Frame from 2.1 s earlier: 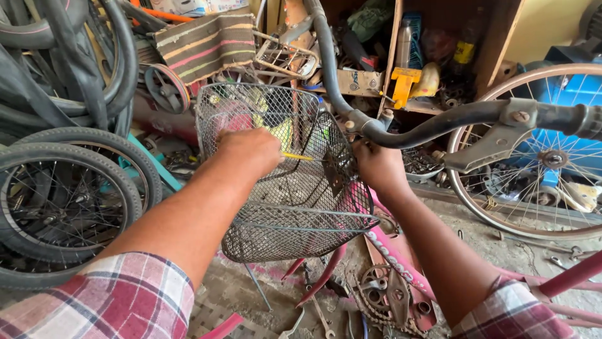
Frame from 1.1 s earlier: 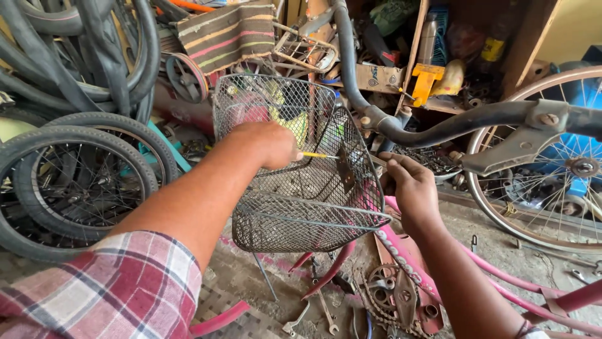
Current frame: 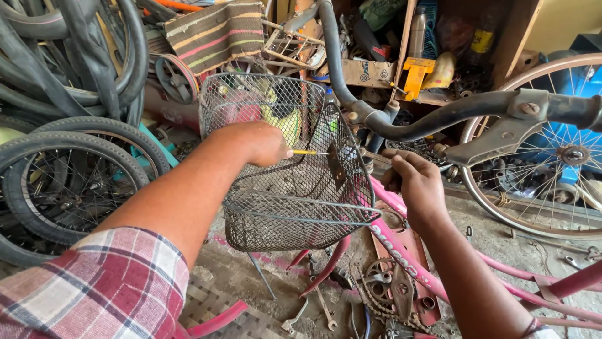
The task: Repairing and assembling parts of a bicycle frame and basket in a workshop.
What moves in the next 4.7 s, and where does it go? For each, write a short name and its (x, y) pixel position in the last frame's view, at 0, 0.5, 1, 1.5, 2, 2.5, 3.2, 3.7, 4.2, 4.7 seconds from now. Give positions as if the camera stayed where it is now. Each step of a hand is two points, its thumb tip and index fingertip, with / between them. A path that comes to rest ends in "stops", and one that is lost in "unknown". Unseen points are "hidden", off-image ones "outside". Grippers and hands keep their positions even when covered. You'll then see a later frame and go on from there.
small metal wrench: (378, 157) (365, 151) hidden hidden hidden hidden hidden (364, 157) (361, 152) (358, 146)
right hand: (396, 159)/(383, 155) (371, 146)/(365, 149) (364, 141)/(362, 144) (363, 187)/(365, 164) (368, 140)/(366, 141) (373, 177)/(367, 164) (374, 169)/(366, 171) (374, 154)/(368, 151) (355, 194)/(356, 184) (367, 141)/(364, 144)

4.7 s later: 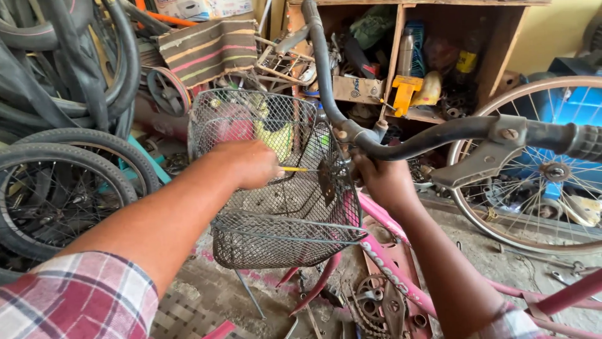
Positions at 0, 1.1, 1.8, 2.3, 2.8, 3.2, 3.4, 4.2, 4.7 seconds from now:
yellow screwdriver: (290, 169) (288, 159) (309, 167) (306, 162) (297, 170) (291, 172) (293, 172) stops
small metal wrench: (350, 161) hidden hidden hidden hidden (358, 169) (358, 170) (361, 177) (363, 198)
left hand: (283, 178)/(269, 175) (279, 163)/(266, 163) (299, 170)/(284, 170) (292, 167)/(275, 169) (287, 179)/(271, 173) (281, 180)/(262, 177) (284, 180)/(265, 177) stops
right hand: (359, 157)/(356, 159) outside unknown

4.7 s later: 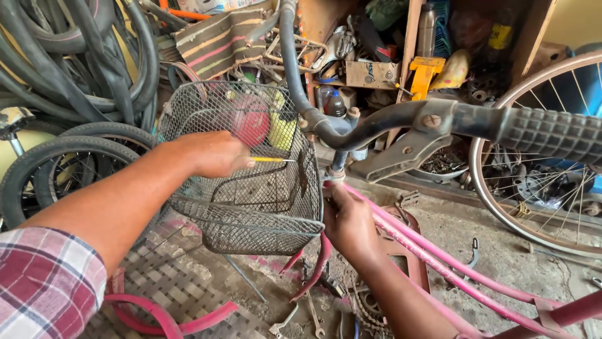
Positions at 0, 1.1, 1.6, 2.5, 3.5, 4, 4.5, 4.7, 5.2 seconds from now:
wire mesh bicycle basket: (247, 173) (264, 171) (266, 168) (256, 172) (259, 170) (260, 171) (254, 173) (256, 174) (254, 166)
bicycle handlebar with brake lever: (325, 132) (357, 133) (362, 129) (353, 130) (348, 132) (346, 133) (344, 130) (347, 134) (342, 126)
left hand: (251, 166)/(237, 168) (258, 163)/(251, 165) (258, 163)/(246, 165) (253, 165)/(242, 167) (254, 163)/(248, 158) (254, 165)/(248, 159) stops
right hand: (327, 202)/(326, 190) (349, 167)/(350, 168) (343, 153)/(353, 149) (334, 199)/(335, 192) (336, 155)/(340, 151) (329, 150)/(335, 146) (328, 194)/(327, 188) (342, 201)/(343, 189) (329, 157)/(334, 151)

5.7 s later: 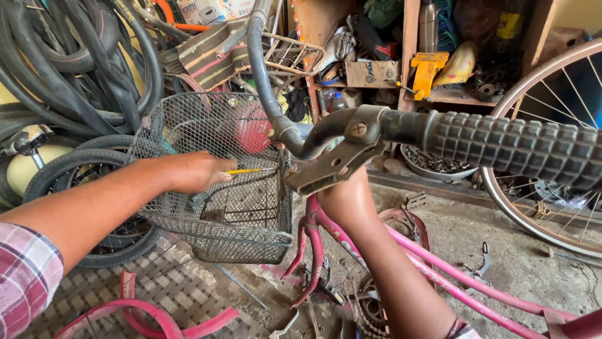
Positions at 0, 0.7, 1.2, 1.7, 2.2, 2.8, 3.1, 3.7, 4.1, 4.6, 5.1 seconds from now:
yellow screwdriver: (240, 171) (249, 170) (252, 171) stops
small metal wrench: hidden (307, 176) (308, 173) (304, 178) (301, 182) (298, 173) (300, 194) (298, 175) (300, 177) (302, 181) (300, 174)
bicycle handlebar with brake lever: (293, 139) (299, 149) (300, 146) (299, 146) (299, 147) (300, 150) (301, 150) (302, 148) (304, 148) (302, 149) (299, 149)
left hand: (229, 179)/(235, 168) (238, 175)/(235, 173) (244, 176)/(232, 177) (242, 177)/(225, 180) (244, 179)/(226, 179) (243, 180)/(227, 181) (243, 180)/(228, 182) (244, 179)/(226, 179) (245, 179)/(230, 180) (244, 179)/(228, 179) (240, 182)/(227, 180)
right hand: (315, 172)/(319, 169) (331, 165)/(333, 157) (314, 166)/(319, 153) (298, 189)/(303, 180) (315, 186)/(315, 182) (305, 171)/(305, 161) (301, 207)/(300, 197) (310, 166)/(310, 162) (307, 198)/(307, 201) (315, 178)/(314, 174) (314, 165)/(314, 169)

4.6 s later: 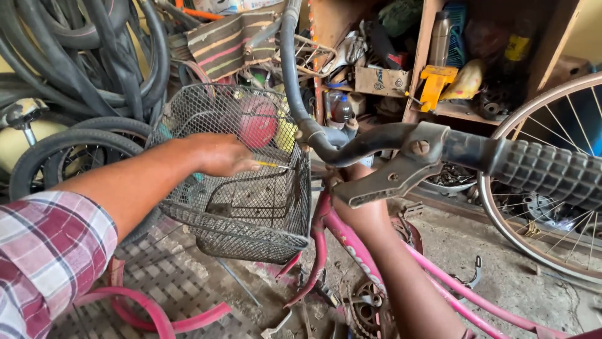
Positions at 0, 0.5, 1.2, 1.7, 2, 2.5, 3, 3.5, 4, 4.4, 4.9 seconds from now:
yellow screwdriver: (266, 164) (263, 165) (253, 163) (235, 162) (239, 163) (246, 164) (254, 165) (257, 165) stops
small metal wrench: (320, 175) (318, 167) (325, 183) (323, 180) (326, 176) (325, 178) (325, 180) (320, 190) hidden hidden hidden
bicycle handlebar with brake lever: (321, 143) (318, 143) (302, 134) (295, 123) (292, 125) (294, 130) (299, 133) (303, 133) (308, 136) stops
left hand: (258, 169)/(240, 167) (253, 171)/(239, 169) (253, 170)/(238, 169) (238, 167)/(242, 162) (243, 168)/(236, 167) (249, 170)/(236, 169) (253, 172)/(237, 171) stops
right hand: (334, 173)/(332, 169) (334, 160)/(333, 164) (343, 162)/(340, 165) (330, 191)/(329, 187) (342, 184)/(342, 185) (326, 180)/(329, 181) (343, 171)/(342, 172) (325, 213)/(327, 205) (347, 167)/(344, 169) (341, 172)/(338, 169) (336, 180)/(337, 179)

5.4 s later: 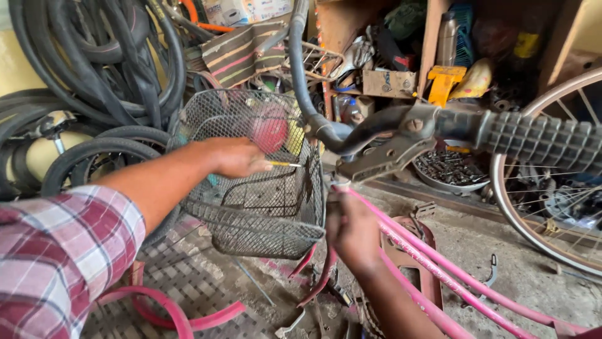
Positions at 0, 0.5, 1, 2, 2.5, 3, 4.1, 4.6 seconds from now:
small metal wrench: hidden (323, 162) (323, 190) (324, 178) (327, 176) (330, 173) hidden (324, 172)
right hand: (341, 208)/(341, 200) (333, 159)/(336, 157) (320, 212)/(323, 201) (330, 183)/(333, 183) (342, 184)/(344, 185) (348, 168)/(349, 164) (331, 212)/(327, 191) (335, 160)/(336, 163)

